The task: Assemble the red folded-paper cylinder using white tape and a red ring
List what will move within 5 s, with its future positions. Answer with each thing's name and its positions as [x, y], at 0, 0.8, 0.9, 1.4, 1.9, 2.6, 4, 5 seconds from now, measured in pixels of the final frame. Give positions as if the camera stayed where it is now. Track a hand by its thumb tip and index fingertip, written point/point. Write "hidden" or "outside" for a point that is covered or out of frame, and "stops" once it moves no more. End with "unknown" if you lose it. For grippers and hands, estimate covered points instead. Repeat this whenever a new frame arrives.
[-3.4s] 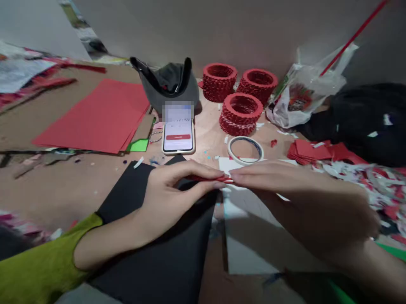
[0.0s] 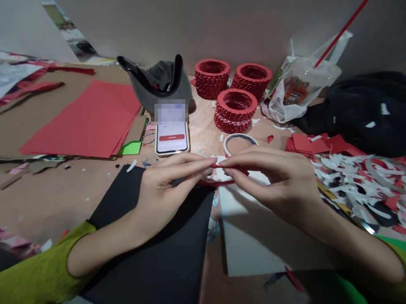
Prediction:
left hand: [204, 172]/[219, 163] [202, 173]/[222, 166] [203, 173]/[223, 165] [205, 174]/[227, 165] [205, 175]/[226, 166] [209, 173]/[222, 161] unknown

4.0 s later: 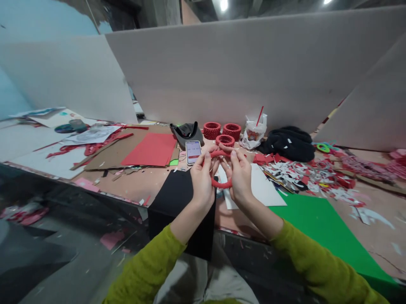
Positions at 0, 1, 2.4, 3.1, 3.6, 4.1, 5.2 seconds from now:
red paper ring: [221, 169] [236, 172] [225, 136] stops
left hand: [210, 152]/[214, 148] [216, 156]/[226, 152] [225, 132]/[223, 131] [227, 134]/[226, 133] [226, 131]/[227, 131] [223, 143]/[225, 142] [228, 135]/[226, 133]
right hand: [232, 151]/[223, 148] [255, 157]/[241, 151] [229, 136]/[227, 133] [227, 134]/[225, 133] [226, 133]/[224, 131] [229, 144]/[225, 143] [224, 134]/[221, 134]

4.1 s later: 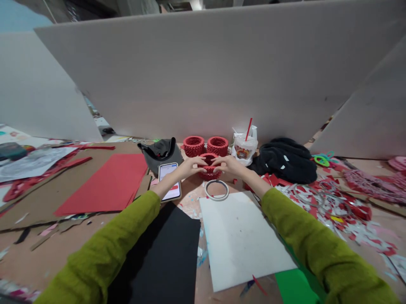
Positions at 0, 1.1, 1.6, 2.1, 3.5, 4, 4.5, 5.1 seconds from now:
red paper ring: [210, 159] [211, 159] [210, 159] [220, 183] [285, 277] stops
red folded-paper cylinder: [210, 168] [210, 168] [210, 166] [221, 195] [237, 237] stops
white tape roll: [216, 190] [216, 190] [216, 190] hidden [217, 186] [243, 243] [236, 239] [197, 212]
left hand: [207, 170]/[210, 167] [213, 156]/[211, 153] [202, 151]/[205, 152] [205, 167]/[215, 173] [210, 195]/[212, 198] [250, 276]/[258, 266] [241, 260]/[247, 260] [207, 217]/[210, 208]
right hand: [214, 170]/[209, 169] [209, 155]/[205, 154] unknown

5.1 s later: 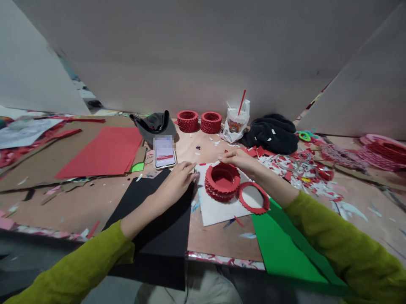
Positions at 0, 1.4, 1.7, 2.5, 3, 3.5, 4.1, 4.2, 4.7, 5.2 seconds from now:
white tape roll: [190, 171] [182, 172] [182, 172] [190, 166] [193, 167] [197, 161] [171, 170] [174, 171] stops
left hand: [198, 176]/[201, 170] [210, 176]/[215, 168] [201, 178]/[208, 166] [187, 176]/[187, 180] [203, 183]/[206, 180] [201, 167]/[204, 169] [196, 173]/[201, 169] [202, 177]/[208, 169] [215, 183]/[216, 168] [213, 183]/[214, 168]
right hand: [216, 161]/[221, 166] [215, 162]/[218, 166] [212, 160]/[216, 156] [207, 166]/[201, 159] [209, 170]/[202, 166] [221, 169]/[216, 175] [219, 162]/[223, 164] stops

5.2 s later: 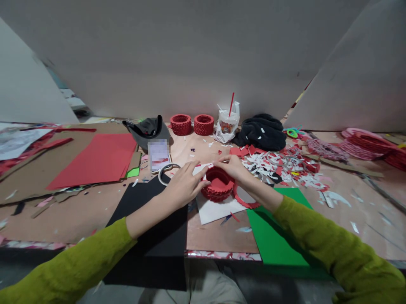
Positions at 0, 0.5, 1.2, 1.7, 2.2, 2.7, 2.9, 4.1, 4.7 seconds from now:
white tape roll: [169, 174] [169, 174] [177, 170] [190, 161] [173, 152] [171, 170] [171, 170] [173, 173] [192, 165]
left hand: [208, 182]/[208, 168] [196, 175]/[203, 164] [176, 181]/[179, 182] [193, 171]/[198, 165] [180, 156]/[182, 159] [191, 178]/[202, 170] [199, 182]/[205, 171] [175, 181]/[179, 182] [197, 176]/[199, 177]
right hand: [213, 164]/[214, 166] [215, 162]/[218, 157] [202, 159]/[196, 154] [204, 160]/[203, 162] [227, 151]/[225, 154] [208, 166]/[209, 167] [208, 166]/[209, 167] [219, 170]/[212, 167] [203, 166]/[193, 159]

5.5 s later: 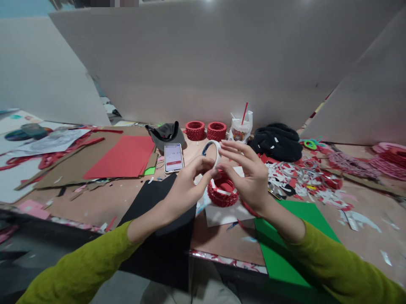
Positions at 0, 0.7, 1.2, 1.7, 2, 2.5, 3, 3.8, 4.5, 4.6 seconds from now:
white tape roll: [211, 156] [215, 159] [213, 158] [183, 152] [194, 162] [203, 164] [205, 165] [198, 164] [194, 156] [198, 156]
left hand: [217, 170]/[217, 170] [219, 169]/[223, 175] [213, 163]/[213, 169] [185, 154]/[185, 160] [206, 165]/[200, 167] [217, 172]/[208, 167] [217, 173]/[209, 168] [208, 164]/[204, 167] [207, 169]/[210, 160] [209, 167]/[214, 161]
right hand: [224, 164]/[219, 149] [230, 155]/[228, 154] [226, 158]/[225, 158] [232, 155]/[232, 158] [217, 167]/[219, 168] [216, 167]/[219, 169] [217, 169]/[219, 170] [223, 172]/[225, 166] [205, 164]/[195, 158] [207, 162]/[200, 159]

